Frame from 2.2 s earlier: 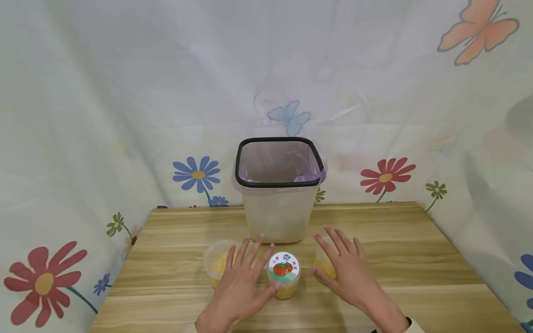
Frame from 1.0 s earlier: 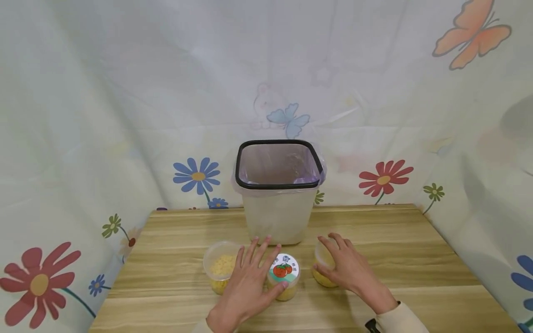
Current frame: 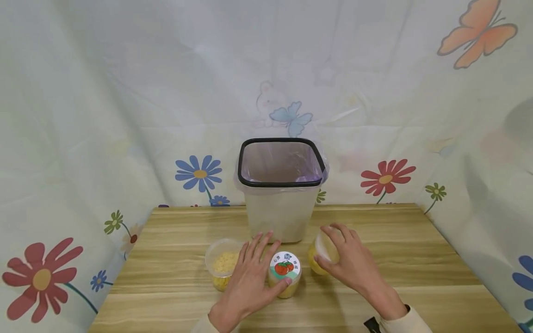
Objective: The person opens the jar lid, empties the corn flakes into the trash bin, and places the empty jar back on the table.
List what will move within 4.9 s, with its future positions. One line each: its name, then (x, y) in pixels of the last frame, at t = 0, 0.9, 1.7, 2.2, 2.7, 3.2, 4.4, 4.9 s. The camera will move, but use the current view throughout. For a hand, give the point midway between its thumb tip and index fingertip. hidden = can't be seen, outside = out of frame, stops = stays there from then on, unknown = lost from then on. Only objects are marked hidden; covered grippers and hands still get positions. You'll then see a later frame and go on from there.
clear plastic jar of corn flakes: (321, 258) (308, 244) (288, 243) (280, 249) (278, 251) (276, 252) (278, 255) (281, 257)
translucent round jar lid: (329, 248) (321, 238) (303, 238) (291, 243) (290, 245) (289, 246) (291, 250) (295, 253)
left hand: (289, 256) (291, 250) (290, 242) (287, 241) (286, 242) (285, 243) (287, 247) (290, 251)
right hand: (321, 240) (312, 231) (294, 230) (282, 236) (279, 238) (282, 233) (284, 250) (290, 257)

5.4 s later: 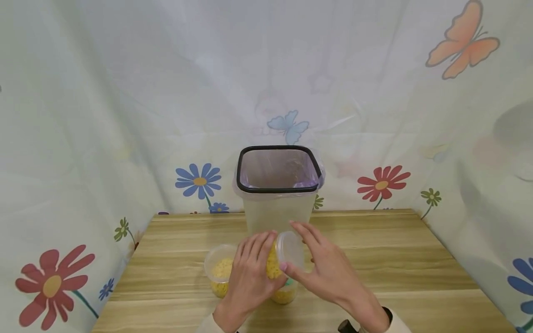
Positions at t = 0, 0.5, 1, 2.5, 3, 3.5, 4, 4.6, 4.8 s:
right hand: (288, 240) (285, 246) (288, 254) (286, 242) (285, 249) (286, 260) (285, 248) stops

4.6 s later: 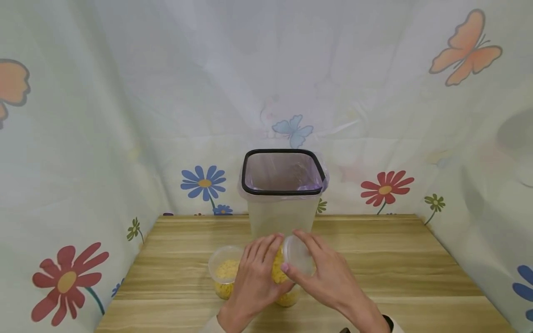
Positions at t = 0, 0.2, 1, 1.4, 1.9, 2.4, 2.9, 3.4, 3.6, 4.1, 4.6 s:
right hand: (291, 245) (290, 248) (291, 262) (296, 241) (289, 245) (291, 251) (291, 261) (294, 248) (292, 244) (287, 245) (289, 258)

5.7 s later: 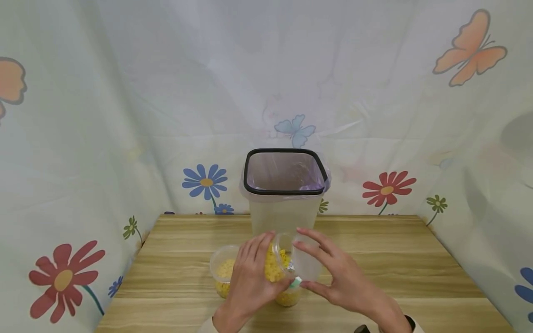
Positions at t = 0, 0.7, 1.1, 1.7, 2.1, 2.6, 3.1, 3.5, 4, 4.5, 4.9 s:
clear plastic jar of corn flakes: (279, 260) (280, 258) (279, 258) (278, 257) (277, 257) (275, 257) (271, 258) (270, 257) (266, 254) (256, 238) (254, 225)
translucent round jar lid: (306, 259) (333, 263) (341, 268) (354, 278) (356, 280) (356, 279) (359, 283) stops
left hand: (289, 253) (288, 252) (287, 252) (288, 250) (286, 250) (285, 251) (280, 251) (278, 252) (273, 249) (265, 233) (264, 220)
right hand: (301, 261) (326, 259) (333, 264) (345, 275) (346, 277) (347, 277) (338, 265) (330, 262) (324, 253) (317, 230) (316, 206)

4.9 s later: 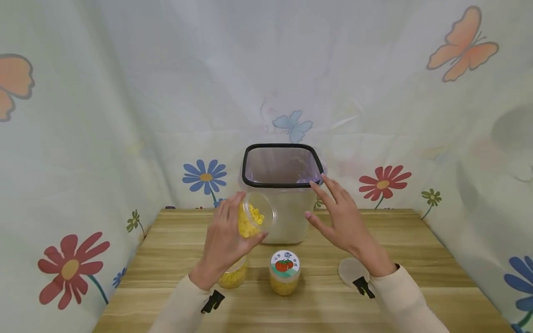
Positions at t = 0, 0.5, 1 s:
clear plastic jar of corn flakes: (252, 216) (251, 196) (249, 176)
left hand: (261, 212) (259, 193) (256, 174)
right hand: (312, 198) (312, 181) (316, 168)

